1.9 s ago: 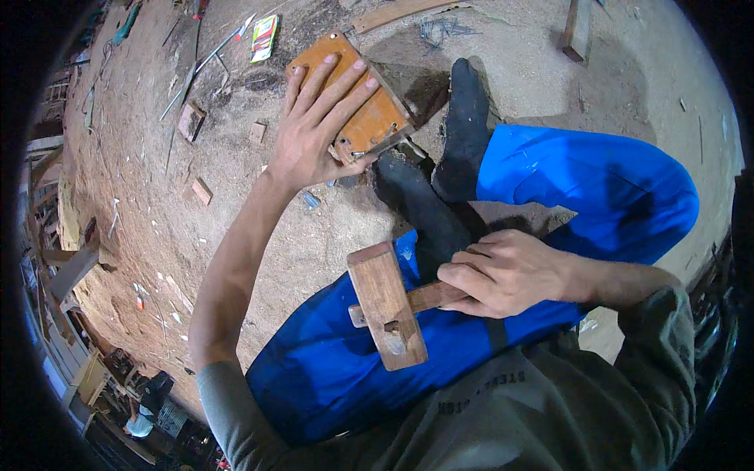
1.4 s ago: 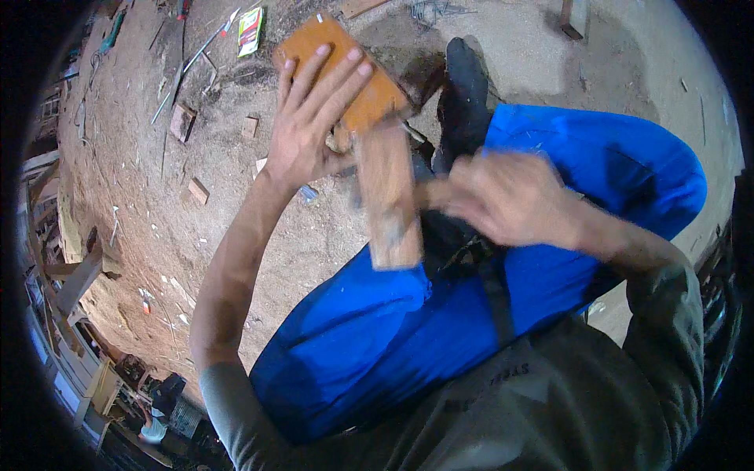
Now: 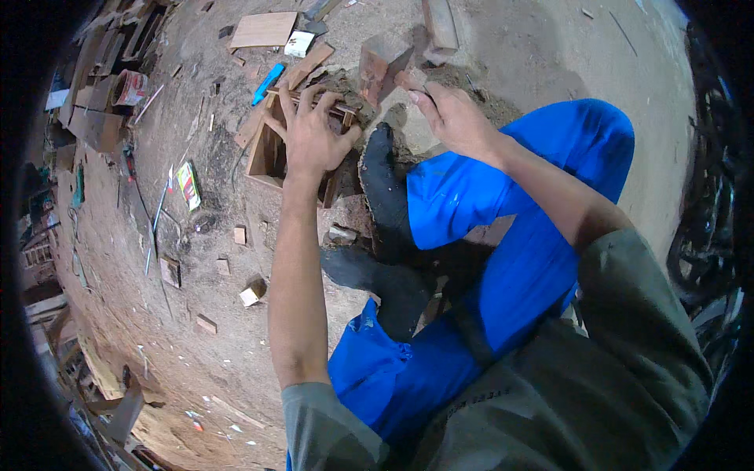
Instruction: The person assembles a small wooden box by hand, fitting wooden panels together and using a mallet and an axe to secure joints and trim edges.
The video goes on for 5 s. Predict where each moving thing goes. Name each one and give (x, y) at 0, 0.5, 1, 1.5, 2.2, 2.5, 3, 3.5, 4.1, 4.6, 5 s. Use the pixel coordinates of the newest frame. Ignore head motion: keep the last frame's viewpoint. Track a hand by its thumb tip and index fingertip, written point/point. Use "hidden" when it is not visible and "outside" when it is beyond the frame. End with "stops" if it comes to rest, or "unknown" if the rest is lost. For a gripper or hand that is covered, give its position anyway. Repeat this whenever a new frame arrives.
small varnished wooden box: (295, 144) (292, 147) (289, 149) (276, 156) (213, 181) (228, 191) (284, 204) (295, 206) (278, 232) (278, 189) (281, 152)
wooden mallet: (384, 67) (378, 84) (375, 87) (381, 71) (354, 111) (372, 91) (354, 97) (371, 77) (345, 88) (381, 60) (365, 80)
small metal nail: hidden hidden hidden hidden hidden hidden hidden hidden hidden (313, 175) (329, 182)
left hand: (353, 130)/(337, 98) (351, 132)/(337, 103) (343, 132)/(336, 107) (326, 139)/(326, 118) (183, 155)/(179, 142) (189, 139)/(195, 135) (260, 140)/(262, 139) (277, 141)/(276, 140) (266, 168)/(266, 165) (282, 213)/(250, 194) (309, 210)/(279, 199)
right hand: (414, 97)/(425, 101) (406, 119)/(417, 111) (407, 123)/(421, 121) (405, 109)/(419, 111) (385, 134)/(389, 126) (399, 119)/(402, 117) (389, 128)/(393, 123) (399, 145)/(392, 128) (398, 113)/(400, 143) (410, 77)/(401, 83) (412, 104)/(399, 99)

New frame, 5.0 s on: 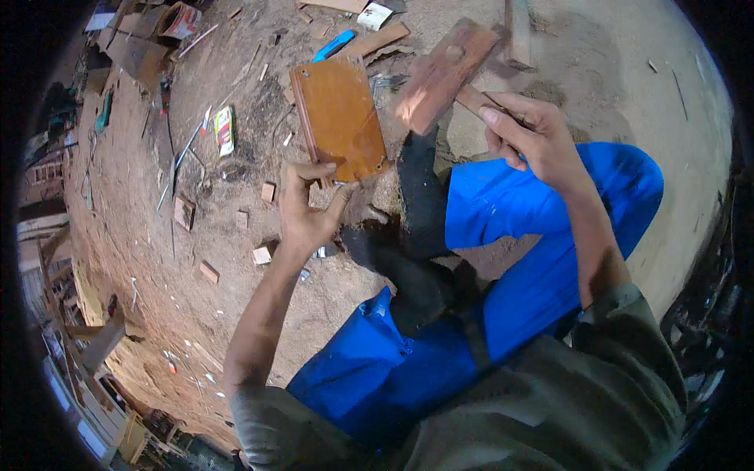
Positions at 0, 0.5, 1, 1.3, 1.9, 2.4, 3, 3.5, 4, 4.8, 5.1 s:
small varnished wooden box: (339, 120) (312, 126) (322, 117) (322, 118) (325, 124) (322, 124) stops
wooden mallet: (447, 74) (355, 45) (345, 41) (385, 8) (439, 137) (457, 146) (505, 112) (480, 119) (482, 112) (544, 79) (522, 87)
small metal nail: (382, 162) (347, 160) (357, 162) (359, 166) hidden hidden (361, 144) (350, 149) (388, 138) (473, 94) hidden
left hand: (354, 185)/(327, 167) (297, 137)/(289, 133) (306, 130)/(317, 127) (305, 132)/(318, 129) (325, 138)/(332, 125) (321, 140)/(327, 134) (350, 152)/(351, 143) (352, 149)/(345, 145) (385, 146)/(375, 120) (475, 94)/(467, 87) (457, 104)/(458, 97)
right hand: (488, 112)/(472, 102) (406, 49)/(396, 54) (390, 67)/(392, 58) (432, 48)/(428, 45) (468, 188)/(457, 180) (459, 207)/(463, 180) (499, 160)/(500, 151) (477, 168)/(480, 156) (483, 164)/(487, 153) (552, 122)/(557, 115) (538, 127)/(544, 115)

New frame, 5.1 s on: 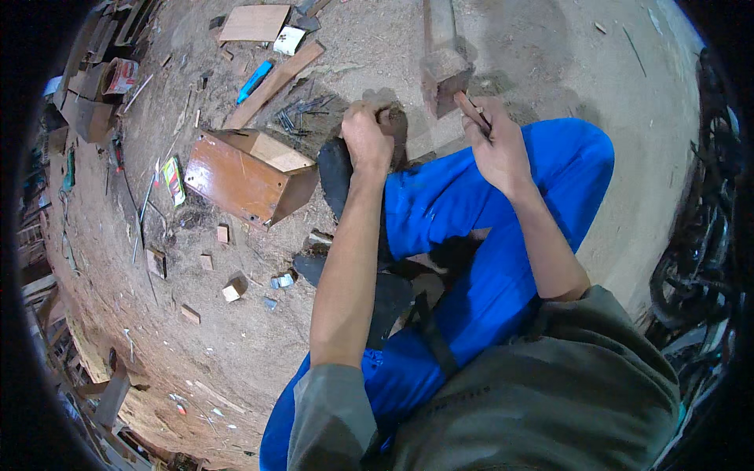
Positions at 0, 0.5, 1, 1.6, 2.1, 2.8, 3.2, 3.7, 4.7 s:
wooden mallet: (447, 81) (446, 79) (451, 77) (450, 73) (428, 69) (336, 21) (350, 31) (361, 40) (363, 36)
left hand: (385, 112)/(385, 104) (380, 103)/(380, 87) (374, 84)/(372, 73) (344, 40)/(337, 33) (312, 64)/(312, 57) (304, 64)/(304, 60) (302, 61)/(291, 60) (297, 59)/(291, 65) (300, 62)/(294, 67)
right hand: (469, 120)/(476, 105) (469, 118)/(475, 104) (470, 113)/(478, 100) (468, 112)/(471, 101) (453, 107)/(455, 96) (368, 47)/(372, 35) (380, 59)/(383, 46) (390, 69)/(392, 57) (391, 67)/(391, 56)

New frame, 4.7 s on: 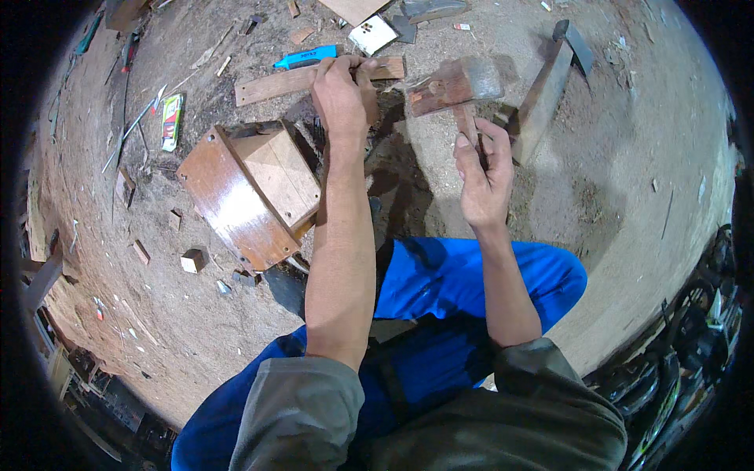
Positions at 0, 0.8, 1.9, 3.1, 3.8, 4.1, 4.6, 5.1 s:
wooden mallet: (456, 86) (441, 67) (436, 53) (426, 51) (423, 45) (424, 39) (457, 44) (451, 39)
left hand: (370, 65)/(360, 64) (371, 66)/(366, 65) (376, 65)/(368, 67) (375, 73)/(367, 68) (379, 67)/(372, 73) stops
right hand: (462, 141)/(468, 126) (452, 119)/(461, 107) (450, 104)/(461, 91) (442, 101)/(452, 91) (441, 96)/(452, 89) (440, 90)/(453, 81) (446, 99)/(463, 91) (440, 103)/(460, 91)

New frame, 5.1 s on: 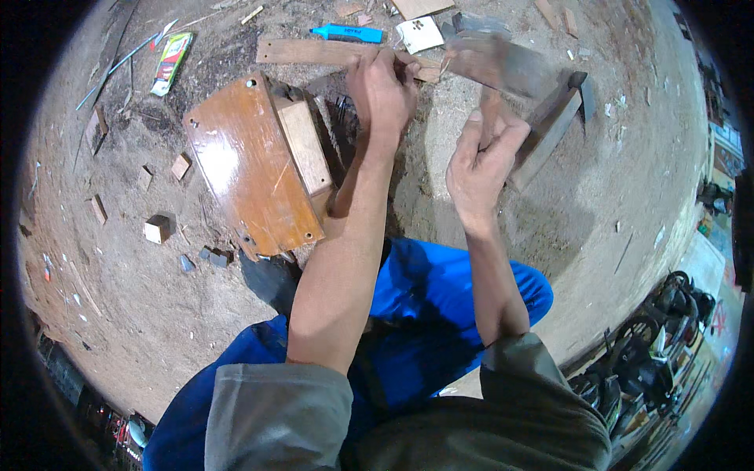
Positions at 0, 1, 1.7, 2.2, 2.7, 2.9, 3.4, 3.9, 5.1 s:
wooden mallet: (500, 65) (504, 95) (432, 192) (450, 203) stops
axe with wooden handle: (550, 130) (550, 130) (550, 130) (549, 117) (557, 174) (539, 217) (529, 219) (527, 216) (399, 318)
small metal nail: (417, 67) hidden (486, 113) (615, 131) (303, 222) (321, 213) (328, 206) (331, 209) (344, 202)
left hand: (410, 67)/(406, 65) (408, 64)/(406, 62) (473, 117)/(468, 109) (598, 140)/(595, 106) (286, 227)/(283, 215) (305, 215)/(303, 202) (310, 212)/(310, 202) (317, 221)/(327, 202) (325, 210)/(318, 199)
right hand: (473, 119)/(492, 113) (493, 142)/(503, 135) (456, 237)/(469, 221) (518, 109)/(548, 123) (545, 170)/(535, 163) (535, 212)/(522, 202) (525, 207)/(513, 203) (528, 202)/(507, 198) (408, 364)/(434, 329)

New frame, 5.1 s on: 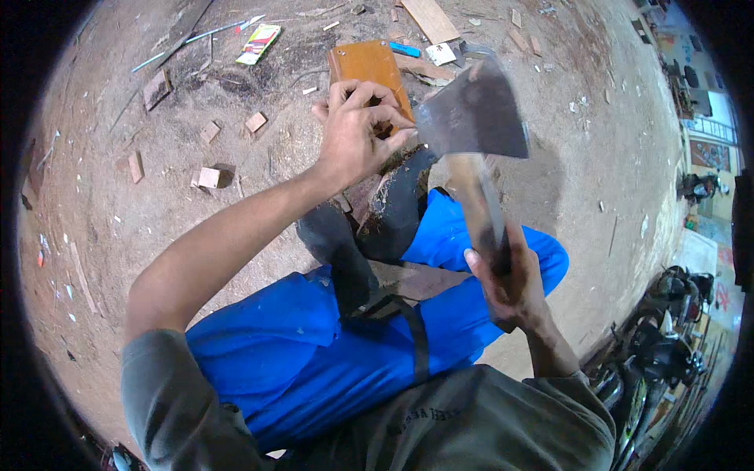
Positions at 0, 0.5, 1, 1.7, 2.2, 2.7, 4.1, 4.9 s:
axe with wooden handle: (475, 168) (470, 166) (472, 161) (470, 161) (464, 163) (439, 179) (458, 175) (463, 169)
right hand: (473, 256)/(489, 212) (467, 254)/(493, 211) (466, 252)/(492, 210) (465, 256)/(493, 211) (457, 258)/(481, 213) (447, 256)/(469, 216) (451, 264)/(476, 221) (460, 253)/(487, 210)

